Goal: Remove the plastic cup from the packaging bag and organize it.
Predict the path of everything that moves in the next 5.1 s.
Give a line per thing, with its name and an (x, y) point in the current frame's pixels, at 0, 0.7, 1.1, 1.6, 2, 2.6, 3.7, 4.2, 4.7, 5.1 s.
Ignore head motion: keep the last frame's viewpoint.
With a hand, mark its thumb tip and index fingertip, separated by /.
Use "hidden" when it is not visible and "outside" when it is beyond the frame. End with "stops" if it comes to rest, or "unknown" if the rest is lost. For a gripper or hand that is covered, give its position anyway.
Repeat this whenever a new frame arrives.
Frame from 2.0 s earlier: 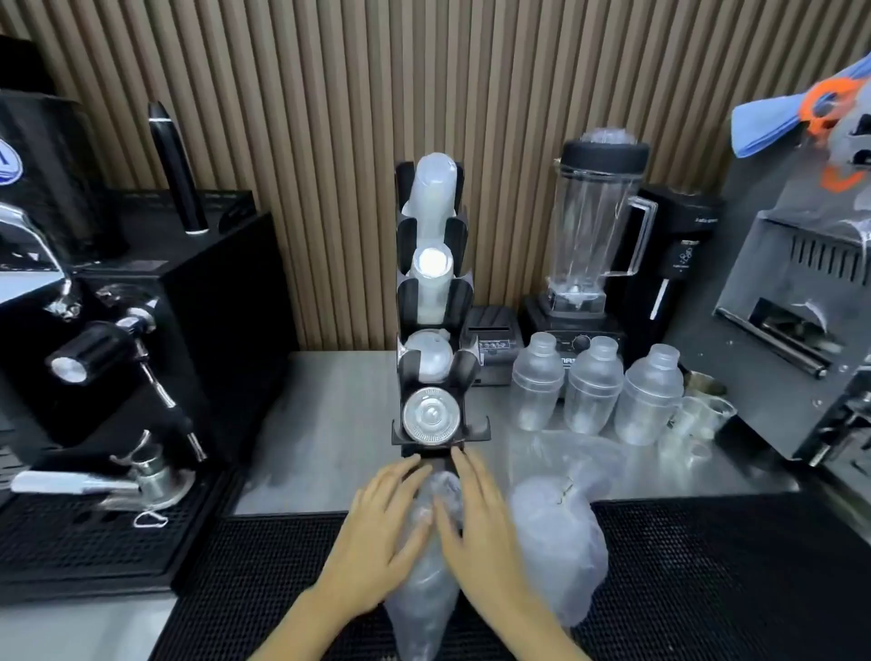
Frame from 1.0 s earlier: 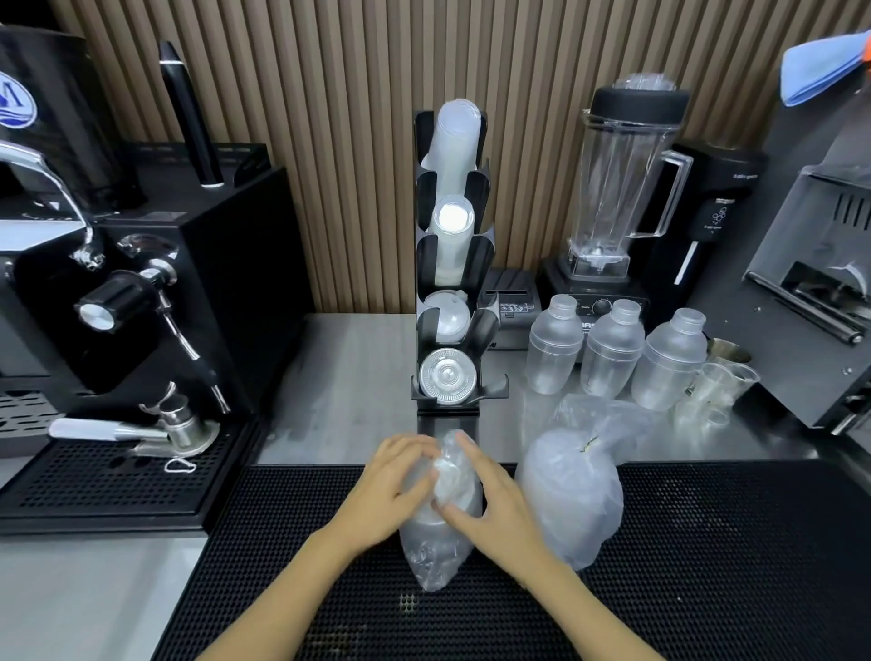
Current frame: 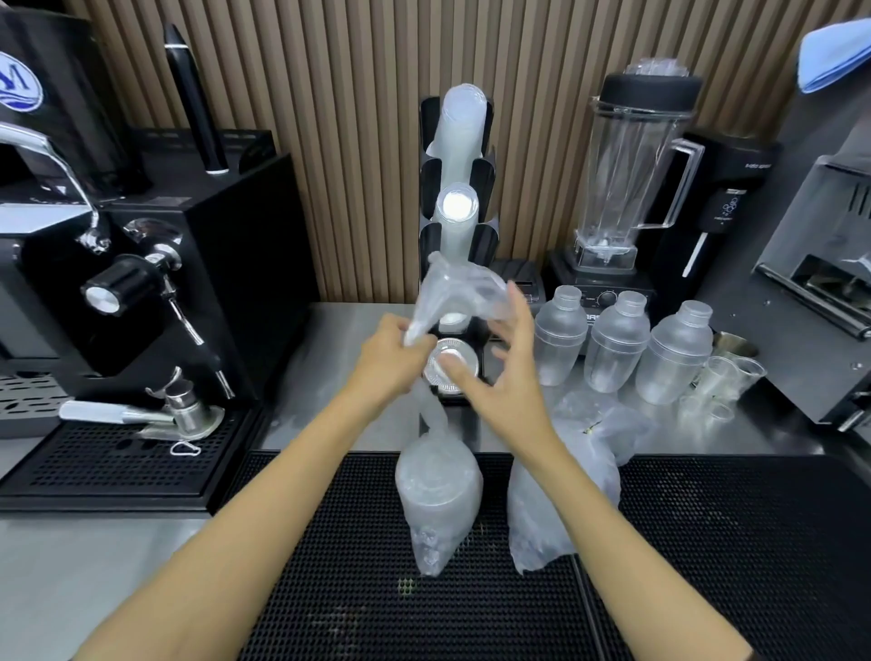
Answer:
clear plastic bag with long twisted neck: (438, 484) (449, 463) (447, 464) (448, 464) (445, 475) (440, 475) (445, 506) (441, 511) (452, 515) (449, 523)
left hand: (434, 336)/(429, 343) (426, 284)/(359, 225) (481, 234)/(456, 174) (479, 325)/(444, 341) (485, 341)/(436, 371) (422, 389)/(419, 398) (445, 478)/(417, 487) (441, 487)/(435, 429) (460, 470)/(464, 454) (455, 488)/(450, 430)
right hand: (436, 359)/(501, 286) (473, 338)/(462, 340) (451, 262)/(471, 190) (472, 269)/(488, 293) (498, 368)/(482, 383) (428, 434)/(460, 409) (474, 480)/(475, 482) (449, 515)/(455, 506) (468, 463)/(469, 450) (448, 453)/(455, 438)

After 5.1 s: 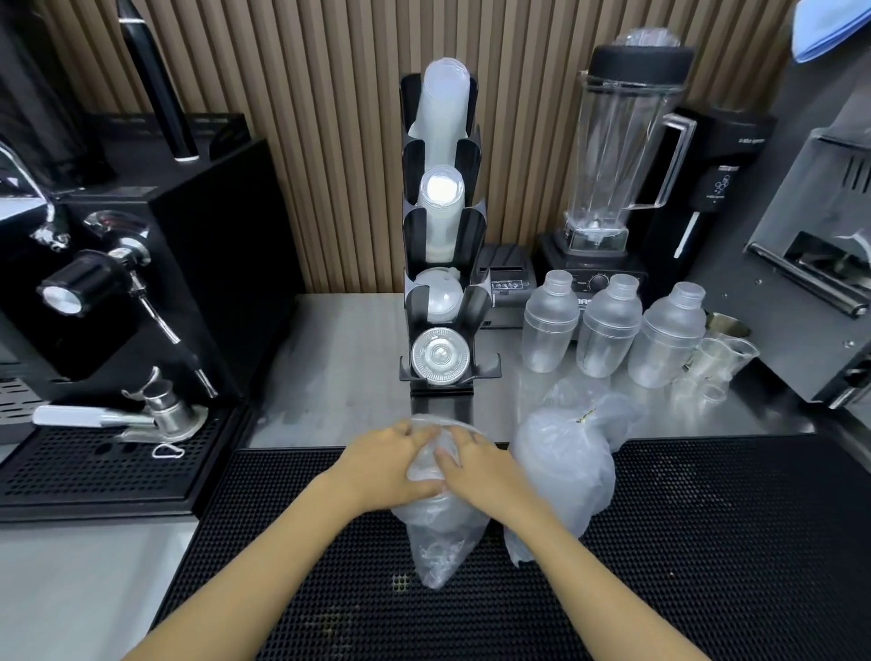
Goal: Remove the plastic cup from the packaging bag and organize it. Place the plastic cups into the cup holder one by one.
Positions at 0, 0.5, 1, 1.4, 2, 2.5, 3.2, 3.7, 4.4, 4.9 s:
clear plastic bag with long twisted neck: (442, 518) (440, 526) (435, 528) (429, 525) (430, 532) (435, 547) (431, 544) (426, 533) (432, 522) (432, 522)
small stack of clear plastic lids: hidden (439, 468) (438, 469) (430, 469) (429, 462) (441, 463) (442, 469) (449, 437) (451, 358) (443, 352)
left hand: (447, 482)/(441, 423) (454, 495)/(439, 426) (415, 508)/(412, 510) (404, 498)/(405, 502) (403, 467)/(409, 464) (472, 498)/(443, 427) (459, 518)/(468, 421) (454, 479)/(471, 394) (435, 391)/(451, 319) (433, 373)/(456, 345)
right hand: (439, 447)/(446, 430) (480, 447)/(454, 452) (475, 471)/(466, 477) (475, 465)/(475, 469) (434, 447)/(438, 431) (471, 445)/(441, 446) (476, 445)/(450, 430) (475, 443)/(474, 418) (488, 357)/(484, 325) (484, 363)/(474, 324)

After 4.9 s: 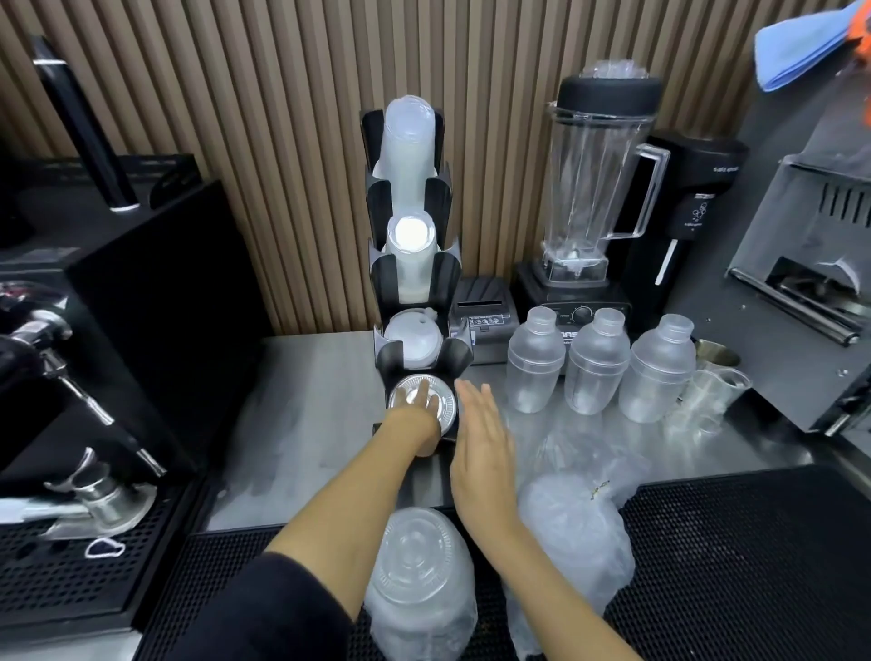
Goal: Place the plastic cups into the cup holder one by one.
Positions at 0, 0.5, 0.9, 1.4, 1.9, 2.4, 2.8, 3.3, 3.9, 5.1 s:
clear plastic bag with long twisted neck: (421, 602) (421, 602) (421, 633) (416, 641) (415, 645) (417, 598) (417, 598) (417, 598) (419, 634) (414, 654)
small stack of clear plastic lids: (415, 556) (415, 556) (431, 562) (431, 559) (425, 556) (438, 394) (432, 407) (429, 407) stops
small stack of clear plastic lids: hidden hidden hidden hidden hidden (413, 568) (413, 568) (413, 568) (426, 564) (430, 587)
left hand: (413, 430)/(436, 394) (417, 523)/(438, 479) (439, 623)/(451, 516) (439, 624)/(447, 515) (421, 624)/(440, 519) (446, 447)/(443, 349) (442, 456)/(433, 360) (404, 424)/(444, 376) (443, 611)/(432, 518) (443, 632)/(442, 537)
right hand: (468, 424)/(455, 380) (480, 536)/(460, 501) (459, 559)/(453, 565) (456, 547)/(459, 516) (441, 557)/(443, 520) (489, 445)/(485, 420) (486, 413)/(494, 385) (443, 437)/(473, 385) (462, 559)/(454, 543) (461, 638)/(462, 602)

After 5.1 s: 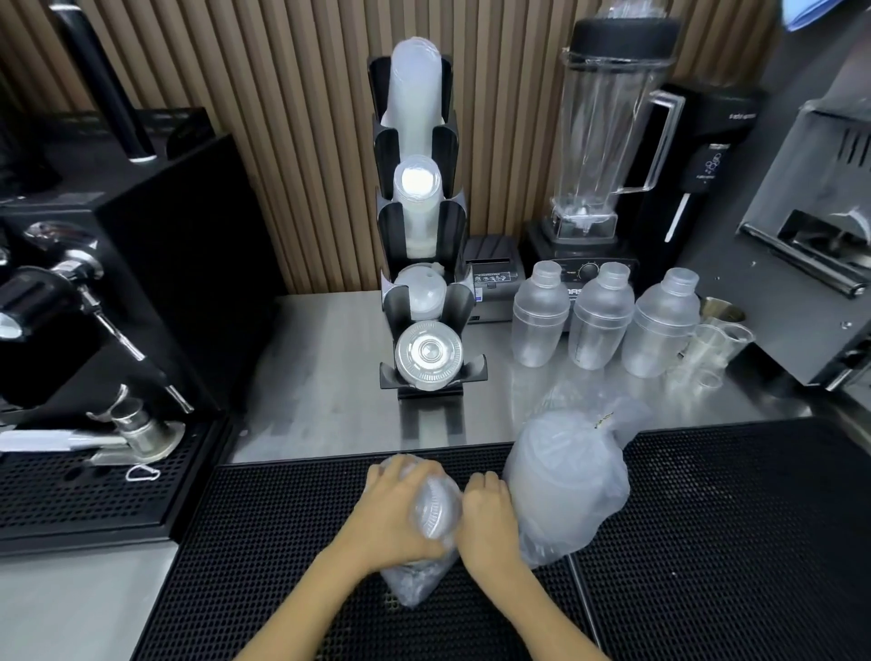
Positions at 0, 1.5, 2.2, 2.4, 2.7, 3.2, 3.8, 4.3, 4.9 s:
clear plastic bag with long twisted neck: (419, 570) (416, 531) (416, 531) (416, 531) (416, 531) (415, 563) (412, 558) (412, 527) (412, 527)
small stack of clear plastic lids: (433, 508) (442, 339) (433, 336) (434, 346) (432, 360) (432, 360) (432, 360) (432, 360) hidden
small stack of clear plastic lids: hidden (415, 511) (415, 511) (415, 511) (415, 511) (426, 500) (406, 494) (445, 319) (430, 346)
left hand: (444, 545)/(445, 469) (452, 387)/(449, 314) (426, 383)/(448, 342) (427, 379)/(438, 357) (435, 469)/(431, 442) (463, 537)/(413, 463) (441, 523)/(405, 466) (487, 330)/(430, 290) (419, 374)/(429, 327)
right hand: (462, 559)/(463, 528) (475, 336)/(480, 306) (453, 357)/(451, 334) (460, 368)/(463, 341) (467, 458)/(469, 414) (458, 499)/(445, 473) (444, 505)/(435, 479) (485, 350)/(493, 325) (475, 344)/(473, 307)

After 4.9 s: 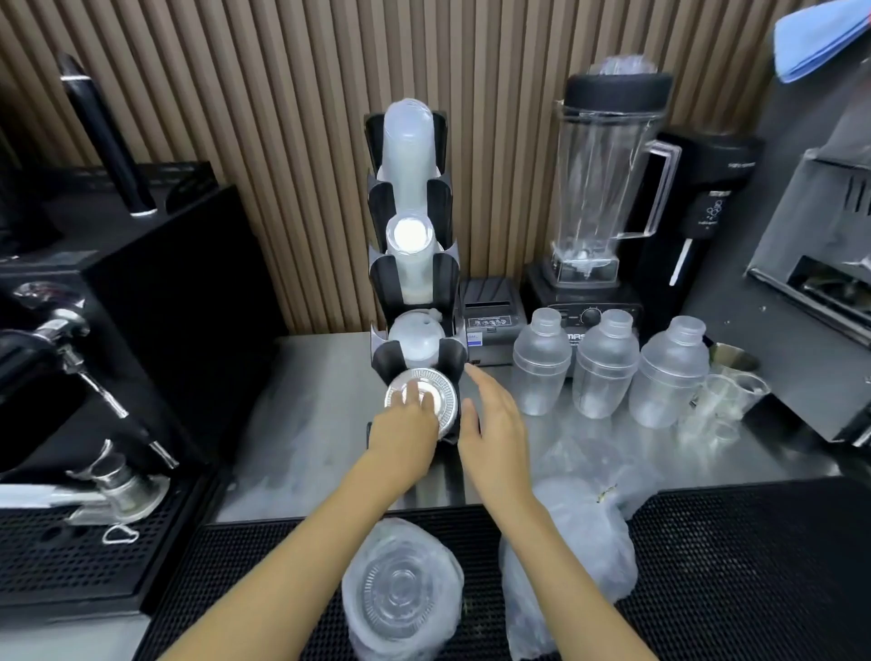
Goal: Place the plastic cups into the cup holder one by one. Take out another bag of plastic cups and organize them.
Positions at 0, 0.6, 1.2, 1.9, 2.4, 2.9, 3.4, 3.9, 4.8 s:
clear plastic bag with long twisted neck: (403, 594) (416, 634) (409, 621) (394, 636) (398, 606) (398, 606) (398, 606) (375, 563) (313, 573)
plastic bag of cups with gold tie: (581, 542) (581, 542) (581, 542) (581, 542) (581, 542) (581, 542) (581, 542) (581, 542) (548, 541)
small stack of clear plastic lids: (399, 589) (407, 585) (415, 582) (390, 563) (435, 385) (436, 405) (432, 409) (423, 412) (423, 412)
left hand: (412, 430)/(423, 379) (428, 547)/(430, 534) (442, 609)/(407, 534) (404, 524)/(375, 511) (467, 416)/(427, 348) (427, 416)/(440, 358) (423, 419)/(425, 391) (329, 540)/(344, 475) (587, 585)/(523, 476)
right hand: (468, 402)/(467, 362) (430, 565)/(443, 527) (451, 560)/(441, 564) (413, 554)/(411, 496) (510, 433)/(513, 401) (454, 426)/(465, 387) (436, 511)/(487, 456) (413, 516)/(407, 474) (516, 523)/(568, 456)

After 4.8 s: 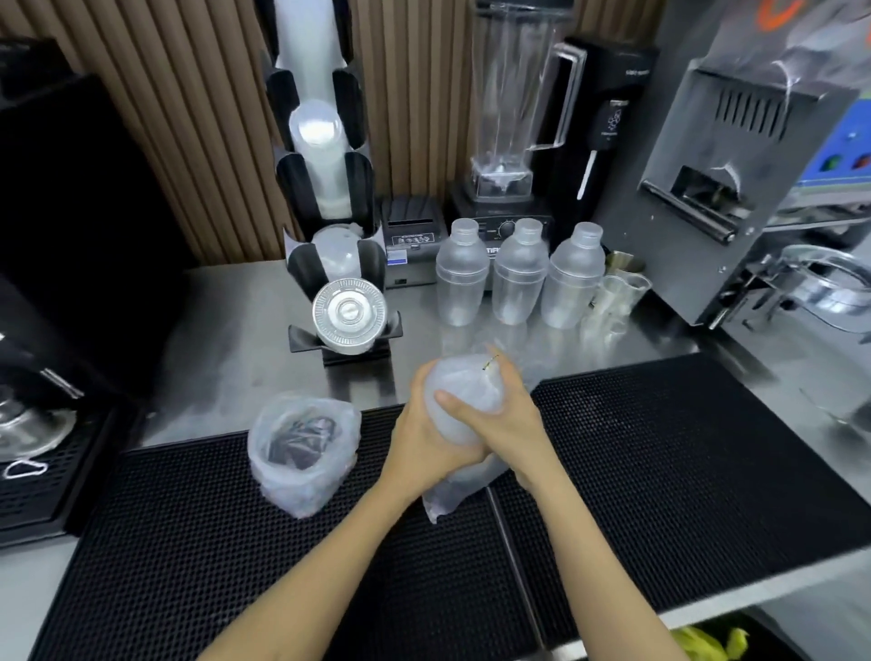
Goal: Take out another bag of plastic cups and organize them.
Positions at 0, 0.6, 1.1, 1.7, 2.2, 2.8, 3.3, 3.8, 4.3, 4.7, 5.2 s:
plastic bag of cups with gold tie: (465, 416) (357, 450) (360, 469) (353, 470) (360, 464) (365, 468) (360, 473) (363, 471) stops
left hand: (496, 442)/(442, 363) (387, 478)/(306, 391) (382, 388)/(393, 389) (381, 391)/(376, 376) (368, 397)/(369, 388) (372, 403)/(376, 398) (373, 402)/(375, 392) (350, 394)/(352, 397) (384, 413)/(384, 418) (369, 401)/(369, 400) (374, 414)/(370, 416)
right hand: (434, 396)/(481, 340) (343, 438)/(388, 365) (383, 396)/(386, 401) (357, 379)/(356, 387) (370, 396)/(375, 389) (379, 397)/(382, 402) (361, 404)/(360, 396) (373, 407)/(378, 406) (368, 397)/(366, 407) (366, 426)/(373, 409) (377, 390)/(384, 391)

